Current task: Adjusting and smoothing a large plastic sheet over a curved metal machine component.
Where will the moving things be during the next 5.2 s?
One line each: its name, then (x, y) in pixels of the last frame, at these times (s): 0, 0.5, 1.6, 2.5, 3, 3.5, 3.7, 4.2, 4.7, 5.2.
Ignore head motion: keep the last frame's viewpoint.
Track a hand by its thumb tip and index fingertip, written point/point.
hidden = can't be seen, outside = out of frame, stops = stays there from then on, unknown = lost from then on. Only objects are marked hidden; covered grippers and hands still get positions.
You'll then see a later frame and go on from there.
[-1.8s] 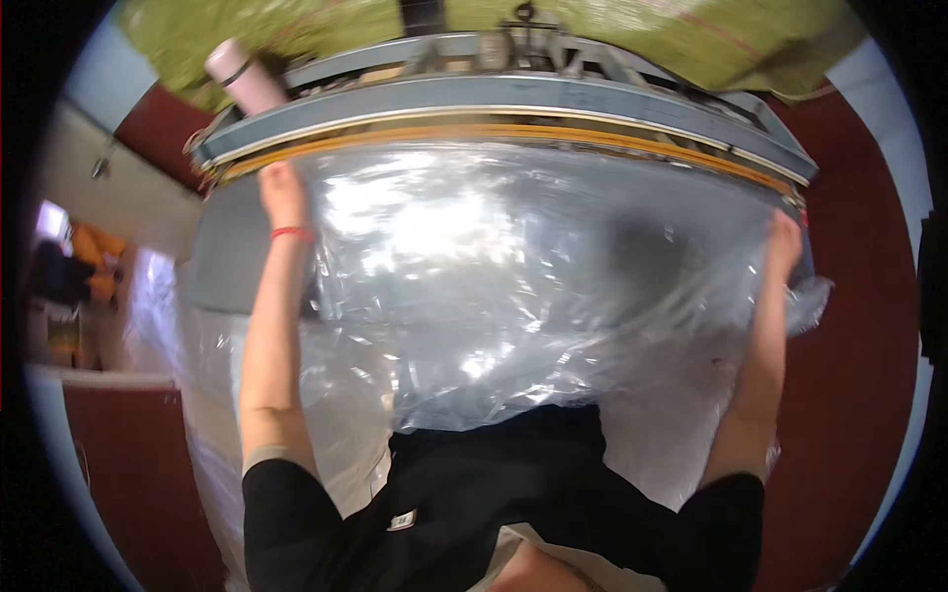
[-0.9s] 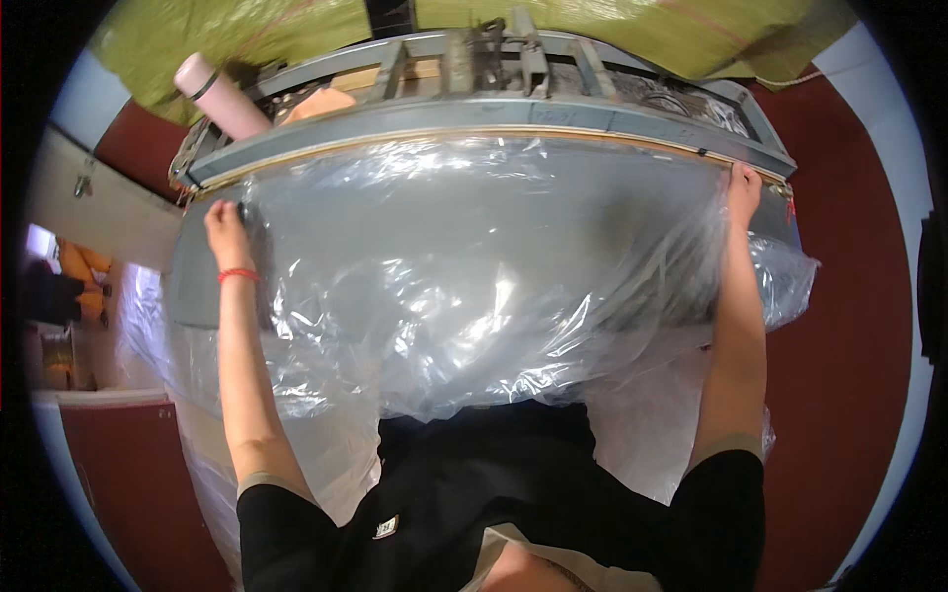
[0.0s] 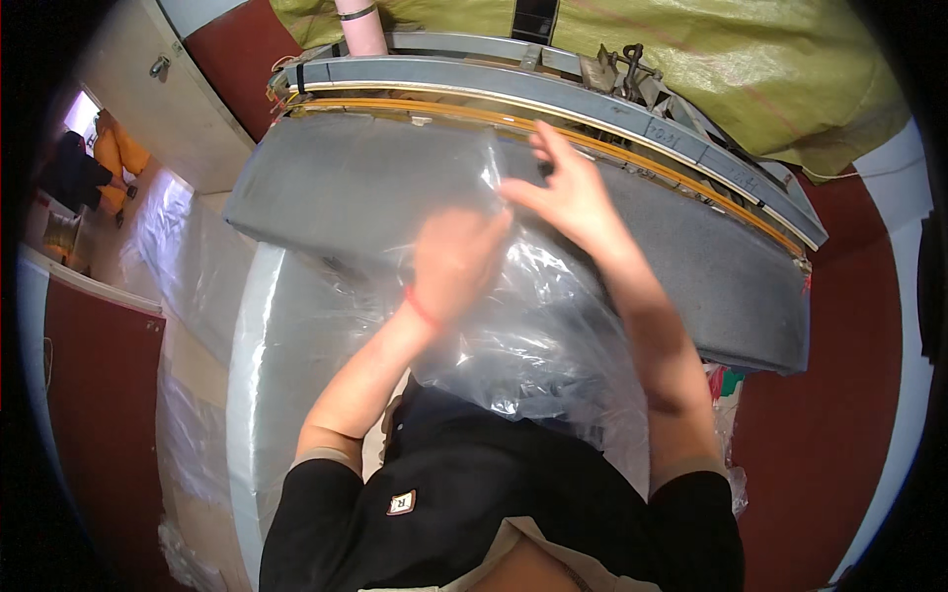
large clear plastic sheet: (511, 326) (560, 320) (449, 239) (299, 299) (257, 328) (339, 253) (402, 273) (570, 290) (634, 294) (636, 294)
left hand: (494, 241)/(510, 218) (410, 354)/(412, 358) (282, 129)/(272, 115) (139, 291)/(140, 289) (134, 321)/(128, 264) (201, 445)/(192, 436) (257, 471)/(256, 465) (613, 212)/(620, 163) (671, 214)/(666, 213) (631, 219)/(624, 220)
right hand: (507, 186)/(542, 124) (753, 157)/(748, 151) (801, 293)/(806, 300) (634, 136)/(630, 128) (370, 300)/(343, 285) (510, 165)/(488, 157) (558, 215)/(543, 200) (632, 288)/(631, 278) (696, 237)/(683, 231) (726, 242)/(724, 242)

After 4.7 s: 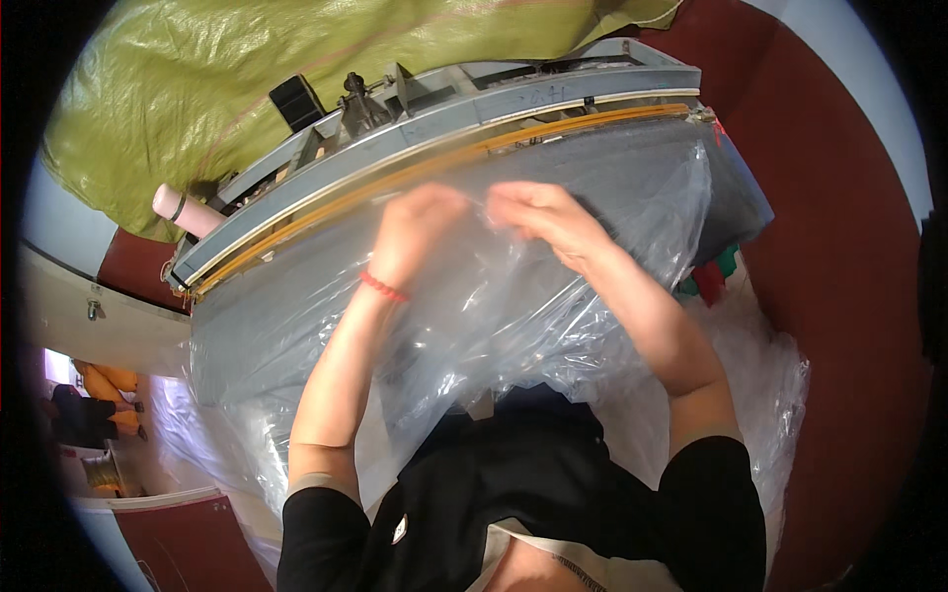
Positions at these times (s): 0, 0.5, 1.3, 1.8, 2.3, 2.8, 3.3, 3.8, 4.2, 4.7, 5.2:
large clear plastic sheet: (474, 303) (497, 291) (537, 284) (529, 282) (357, 344) (378, 340) (425, 339) (407, 343) (427, 286) (433, 270) (425, 281)
left hand: (463, 204)/(461, 205) (447, 228)/(447, 231) (455, 269)/(448, 271) (413, 327)/(420, 325) (156, 378)/(153, 380) (228, 364)/(213, 355) (294, 359)/(275, 332) (279, 310)/(273, 305) (211, 268)/(219, 273) (224, 267)/(228, 276) (221, 271)/(228, 270)
right hand: (500, 207)/(494, 205) (567, 170)/(568, 171) (673, 155)/(675, 154) (683, 147)/(691, 146) (706, 136)/(714, 139) (718, 141)/(725, 138) (716, 137)/(722, 140) (778, 134)/(771, 131) (703, 99)/(705, 101) (658, 105)/(667, 109) (677, 107)/(687, 110)

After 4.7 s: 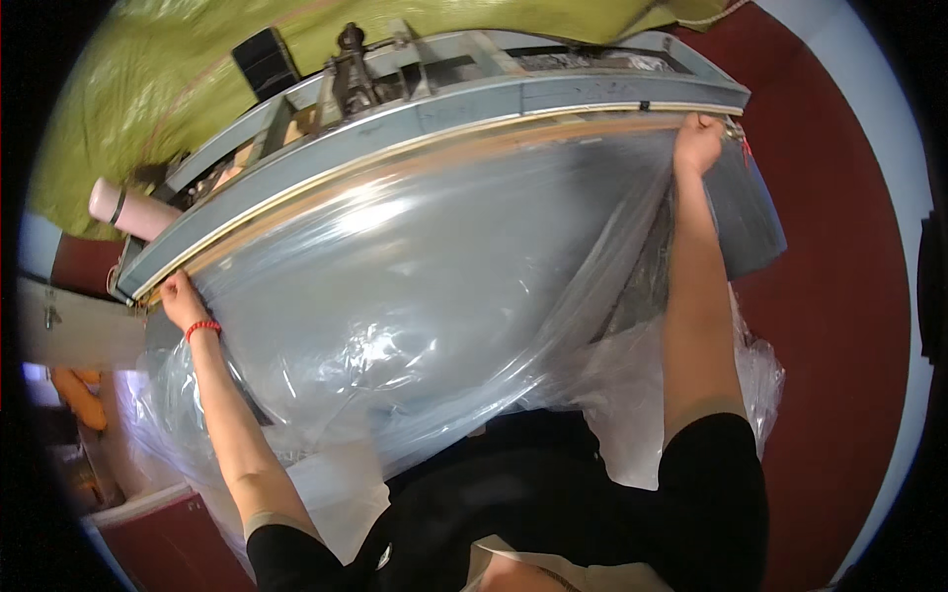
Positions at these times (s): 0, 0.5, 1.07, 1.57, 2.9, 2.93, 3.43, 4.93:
large clear plastic sheet: (437, 289) (426, 301) (331, 382) (437, 353) (405, 382) (407, 378) (428, 316) (497, 378)
left hand: (176, 271)/(182, 282) (174, 276)/(182, 273) (150, 374)/(146, 379) (263, 412)/(233, 391) (220, 357)/(211, 358) (220, 353)/(212, 353) (179, 268)/(184, 274) (331, 459)/(340, 462)
right hand: (695, 115)/(701, 120) (713, 120)/(721, 124) (433, 209)/(442, 206) (717, 185)/(718, 187) (732, 175)/(728, 172) (736, 173)/(730, 170) (689, 114)/(690, 120) (711, 146)/(705, 145)

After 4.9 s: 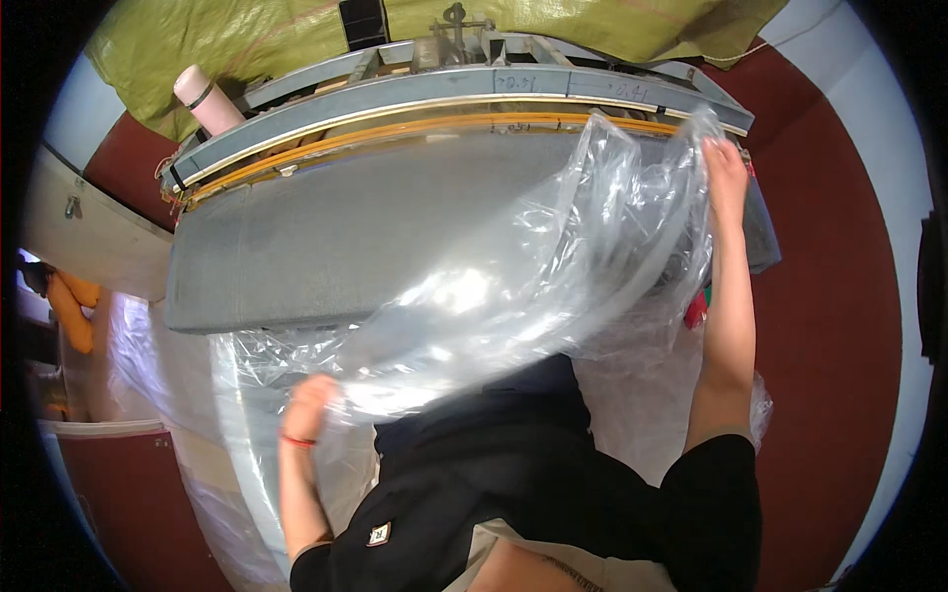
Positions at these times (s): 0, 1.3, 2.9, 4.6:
large clear plastic sheet: (511, 303) (437, 320) (304, 347) (540, 320)
left hand: (327, 383)/(334, 391) (413, 283)/(429, 265) (59, 321)/(52, 312) (444, 435)/(469, 395)
right hand: (708, 143)/(704, 143) (475, 129)/(464, 132) (747, 194)/(749, 196) (748, 197)/(751, 203)

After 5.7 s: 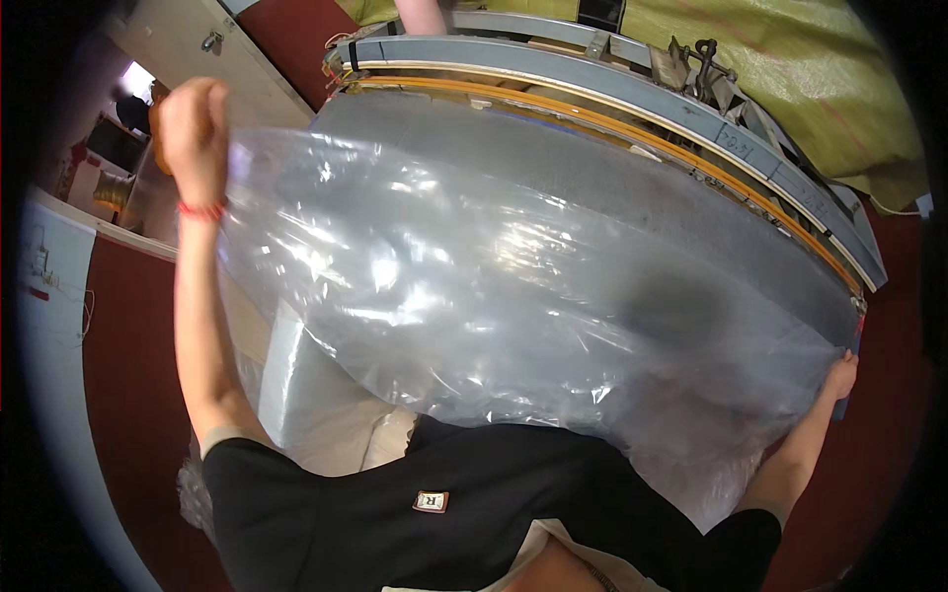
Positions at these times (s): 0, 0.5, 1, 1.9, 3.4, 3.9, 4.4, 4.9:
large clear plastic sheet: (511, 303) (521, 316) (525, 308) (633, 273) (543, 274) (537, 315) (549, 316) (652, 311)
left hand: (221, 117)/(227, 117) (379, 224)/(374, 177) (390, 172)/(384, 172) (361, 98)/(362, 105) (339, 153)/(341, 150) (360, 274)/(359, 273) (245, 168)/(251, 156) (329, 124)/(320, 115)

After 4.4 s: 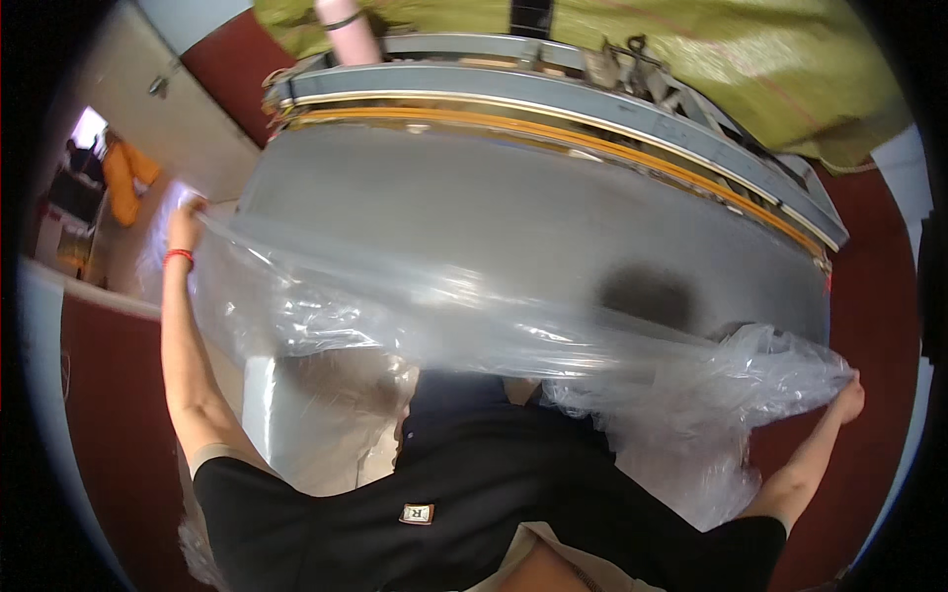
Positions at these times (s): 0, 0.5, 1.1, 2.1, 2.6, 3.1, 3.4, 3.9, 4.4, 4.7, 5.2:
large clear plastic sheet: (511, 326) (614, 309) (612, 319) (540, 281) (541, 302) (544, 297) (579, 287) (603, 269) (586, 272) (578, 276) (511, 312)
left hand: (207, 208)/(213, 195) (285, 158)/(276, 149) (706, 373)/(712, 346) (183, 96)/(185, 83) (378, 208)/(382, 178) (426, 166)/(424, 158) (363, 119)/(367, 126) (340, 111)/(340, 122) (337, 115)/(339, 115) (347, 146)/(349, 144) (323, 225)/(328, 212)
right hand: (858, 374)/(854, 389) (828, 343)/(830, 351) (832, 339)/(832, 348) (831, 334)/(833, 341) (832, 336)/(833, 344) (854, 371)/(847, 370) (864, 323)/(857, 322) (821, 254)/(818, 261) (827, 250)/(821, 255) (856, 302)/(857, 305) (444, 185)/(447, 170)

